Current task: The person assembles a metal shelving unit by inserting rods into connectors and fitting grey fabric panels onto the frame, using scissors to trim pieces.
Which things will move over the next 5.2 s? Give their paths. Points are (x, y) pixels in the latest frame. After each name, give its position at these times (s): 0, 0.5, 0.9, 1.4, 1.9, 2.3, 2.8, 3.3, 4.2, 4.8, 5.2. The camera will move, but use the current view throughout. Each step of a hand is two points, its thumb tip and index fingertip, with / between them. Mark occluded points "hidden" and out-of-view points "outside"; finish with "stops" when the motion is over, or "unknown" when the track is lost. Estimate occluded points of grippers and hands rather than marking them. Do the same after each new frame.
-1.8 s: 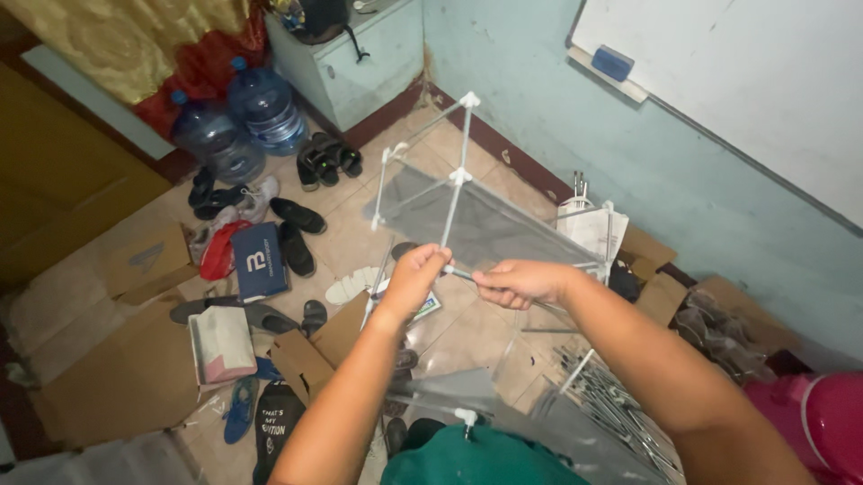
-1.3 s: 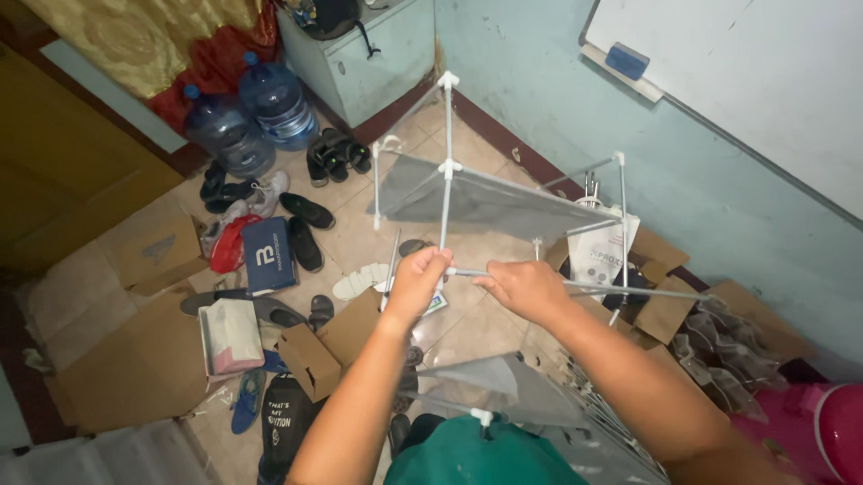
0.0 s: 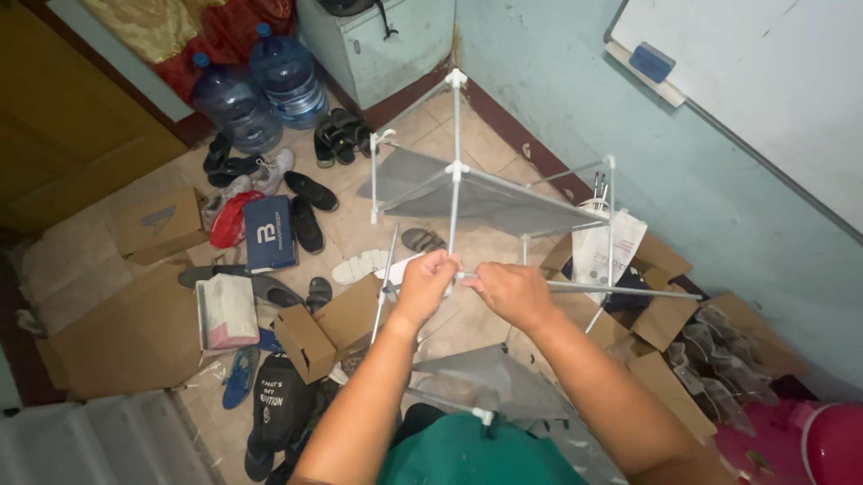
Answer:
metal shelf frame with grey fabric tiers: (479, 202) (442, 182) (369, 202) (439, 219) (504, 238) (545, 241) (547, 241) (527, 245) (509, 217) (431, 245) (436, 264)
long metal rod: (580, 287) (609, 346) (628, 383) (647, 423) outside (722, 457) (694, 419) hidden hidden hidden hidden
short metal rod with black connector: hidden hidden hidden hidden (600, 303) (618, 297) (639, 289) (614, 292) (686, 236) (606, 244) (576, 237)
grey fabric panel with rods and connectors: (485, 381) (462, 366) (447, 345) (507, 353) (566, 364) (616, 360) (616, 352) (596, 351) (614, 335) (612, 321) (612, 299)
left hand: (455, 260)/(458, 272) (337, 243)/(346, 251) (364, 268)/(371, 272) (436, 267)/(434, 268) (508, 287)/(500, 286) (547, 305)/(539, 303) (538, 309)/(532, 307) (529, 306)/(523, 305) (498, 230)/(504, 232) (532, 212)/(528, 185) (538, 216)/(540, 191)
right hand: (463, 284)/(487, 284) (584, 271)/(576, 266) (622, 304)/(628, 297) outside outside/(659, 484) (682, 436)/(673, 429) (689, 416)/(675, 411) (639, 413)/(630, 413) (639, 326)/(692, 305) (627, 332)/(639, 307) (542, 374)/(549, 369)

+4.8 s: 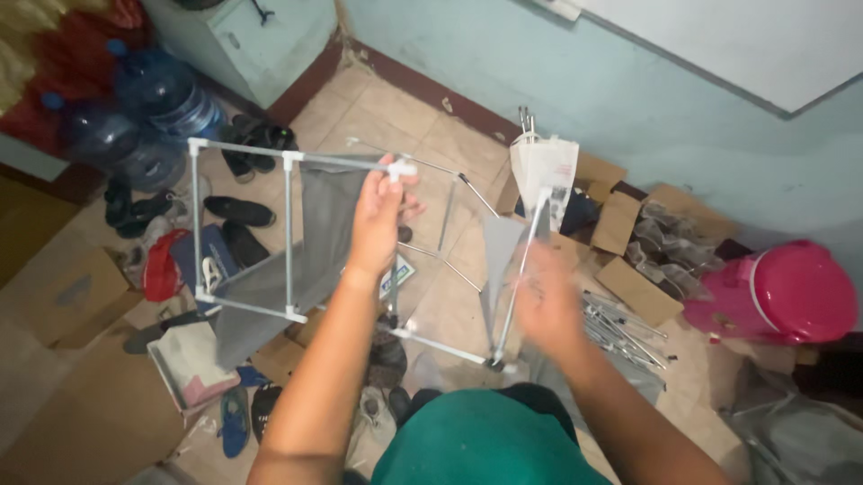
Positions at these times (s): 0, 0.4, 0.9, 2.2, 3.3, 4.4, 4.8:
metal shelf frame with grey fabric tiers: (303, 242) (314, 260) (313, 208) (417, 117) (363, 228) (366, 241) (287, 281)
short metal rod with black connector: (479, 197) (449, 197) (487, 169) hidden (488, 216) (499, 237) (594, 160)
short metal rod with black tip: hidden hidden hidden hidden (598, 114) (621, 122) (409, 65)
grey fabric panel with rods and connectors: (502, 269) (496, 249) (495, 261) (529, 304) (581, 214) (598, 219) (444, 164)
left hand: (397, 183)/(392, 156) (400, 186)/(401, 160) (346, 190)/(371, 186) (300, 280)/(270, 257) (429, 242)/(437, 224) (441, 276)/(435, 268) (322, 268)/(310, 258)
right hand: (515, 277)/(520, 250) (454, 339)/(461, 332) (550, 230)/(567, 180) (519, 155)/(538, 141) (448, 244)/(458, 227) (459, 255)/(467, 237) (591, 178)/(585, 177)

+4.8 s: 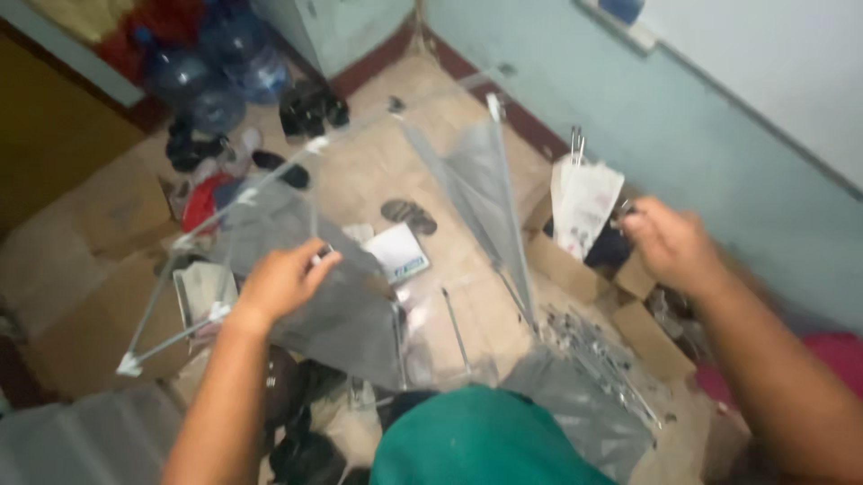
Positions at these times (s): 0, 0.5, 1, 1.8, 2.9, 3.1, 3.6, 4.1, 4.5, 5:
metal shelf frame with grey fabric tiers: (303, 276) (303, 296) (381, 287) (371, 292) (400, 248) (404, 205) (393, 191) (366, 228) (372, 204) (347, 212)
short metal rod with black connector: (628, 210) (568, 317) (601, 450) hidden hidden hidden hidden hidden hidden hidden
short metal rod with black tip: (456, 88) (440, 120) (509, 156) (521, 169) (674, 187) (688, 227) hidden hidden hidden (578, 281)
grey fabric panel with rods and connectors: (475, 189) (462, 201) (518, 232) (529, 245) (613, 273) (628, 245) (591, 293) (572, 349) (582, 300) (545, 289)
left hand: (338, 270)/(329, 257) (363, 293)/(358, 279) (428, 277)/(423, 268) (420, 298)/(417, 286) (452, 342)/(459, 321) (454, 313)/(459, 267) (484, 218)/(491, 201) (472, 236)/(472, 227) (471, 241)/(473, 229) (433, 231)/(431, 222)
right hand: (622, 228)/(617, 225) (586, 306)/(578, 298) (599, 433)/(595, 430) (579, 428)/(575, 427) (505, 164)/(512, 161) (524, 172)/(534, 170) (513, 225)/(524, 222) (489, 244)/(507, 241) (494, 244)/(509, 242) (569, 217)/(570, 210)

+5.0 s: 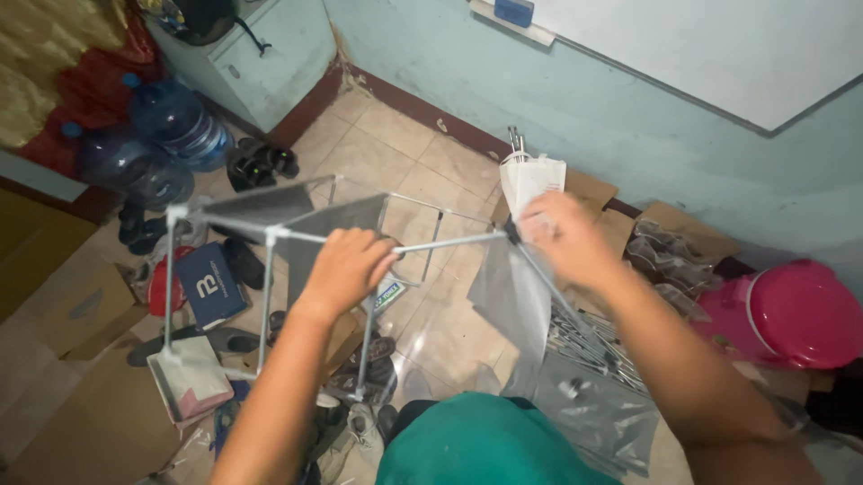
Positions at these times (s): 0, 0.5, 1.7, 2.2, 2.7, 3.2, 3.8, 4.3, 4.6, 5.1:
metal shelf frame with grey fabric tiers: (303, 256) (308, 277) (394, 308) (317, 270) (418, 306) (421, 309) (410, 314) (401, 300) (422, 314) (424, 346)
short metal rod with black tip: (546, 283) (520, 255) (494, 292) (572, 353) (579, 402) hidden hidden hidden hidden hidden
grey fabric panel with rods and connectors: (516, 296) (515, 280) (471, 227) (421, 205) (468, 216) (478, 234) (493, 243) (545, 305) (553, 328) (541, 342)
left hand: (396, 258)/(392, 250) (378, 254)/(374, 242) (356, 213)/(361, 218) (373, 261)/(380, 245) (403, 267)/(400, 255) (399, 276)/(401, 260) (393, 278)/(394, 255) (432, 280)/(433, 257) (394, 242)/(397, 249) (432, 253)/(438, 240)
right hand: (526, 221)/(526, 214) (525, 270)/(527, 287) (504, 305)/(509, 303) (576, 335)/(571, 334) (602, 389)/(590, 385) (584, 391)/(574, 393) (589, 275)/(581, 272) (453, 273)/(447, 251) (478, 222)/(485, 217) (478, 234)/(479, 233)

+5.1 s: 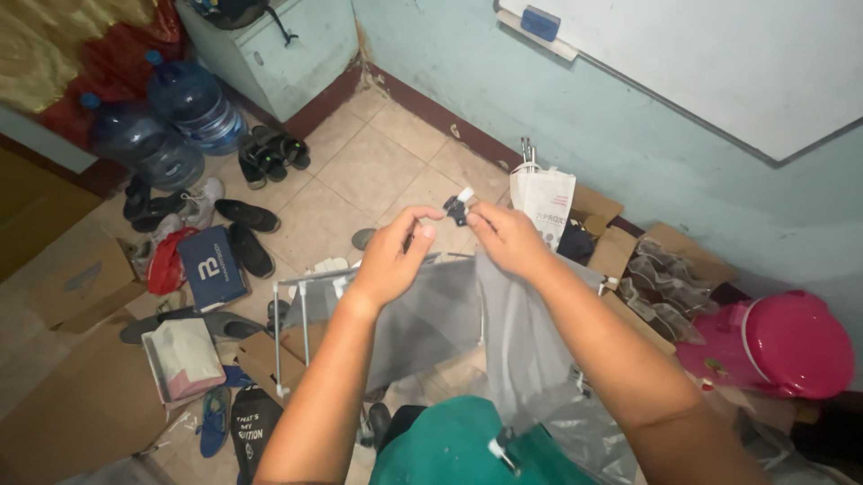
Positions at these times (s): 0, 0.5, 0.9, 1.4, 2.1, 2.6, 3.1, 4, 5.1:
metal shelf frame with grey fabric tiers: (411, 323) (411, 274) (369, 257) (391, 283) (417, 313) (343, 263) (360, 270) (377, 304) (398, 284)
grey fabric panel with rods and connectors: (526, 330) (555, 294) (479, 264) (399, 242) (293, 191) (394, 182) (455, 166) (319, 159) (502, 166)
left hand: (427, 229)/(434, 218) (391, 234)/(391, 225) (408, 324)/(412, 301) (359, 309)/(363, 312) (305, 275)/(316, 265) (406, 242)/(413, 235) (447, 240)/(453, 227) (446, 228)/(451, 218) (472, 280)/(464, 279)
right hand: (474, 219)/(475, 219) (554, 156)/(548, 164) (527, 108)/(515, 123) (495, 209)/(506, 195) (485, 256)/(474, 253) (480, 258)/(479, 260) (493, 241)/(490, 247) (459, 233)/(454, 220) (467, 189)/(491, 219)

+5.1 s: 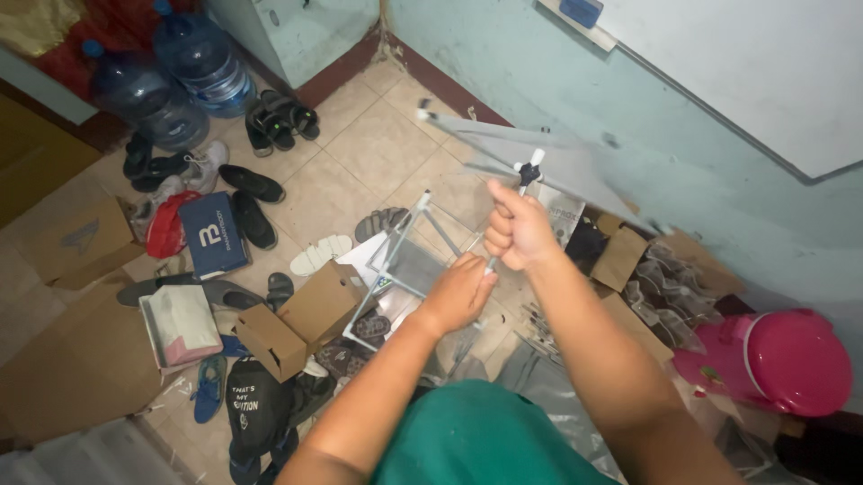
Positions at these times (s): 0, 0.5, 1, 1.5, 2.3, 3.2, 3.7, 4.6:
metal shelf frame with grey fabric tiers: (418, 276) (425, 290) (438, 286) (444, 290) (438, 287) (436, 296) (440, 312) (392, 168)
grey fabric panel with rods and connectors: (539, 162) (421, 137) (386, 140) (404, 161) (402, 142) (358, 90) (624, 147) (559, 276)
left hand: (495, 278)/(486, 277) (493, 274)/(494, 265) (489, 271)/(488, 281) (496, 281)/(494, 290) (497, 272)/(495, 276) (495, 266)/(491, 273) (439, 265)/(441, 274) (406, 227)/(404, 216)
right hand: (500, 183)/(521, 217) (491, 193)/(498, 218) (515, 182)/(504, 211) (492, 192)/(503, 223) (494, 187)/(505, 207) (499, 167)/(513, 199) (617, 147)/(617, 179) (598, 350)/(586, 372)

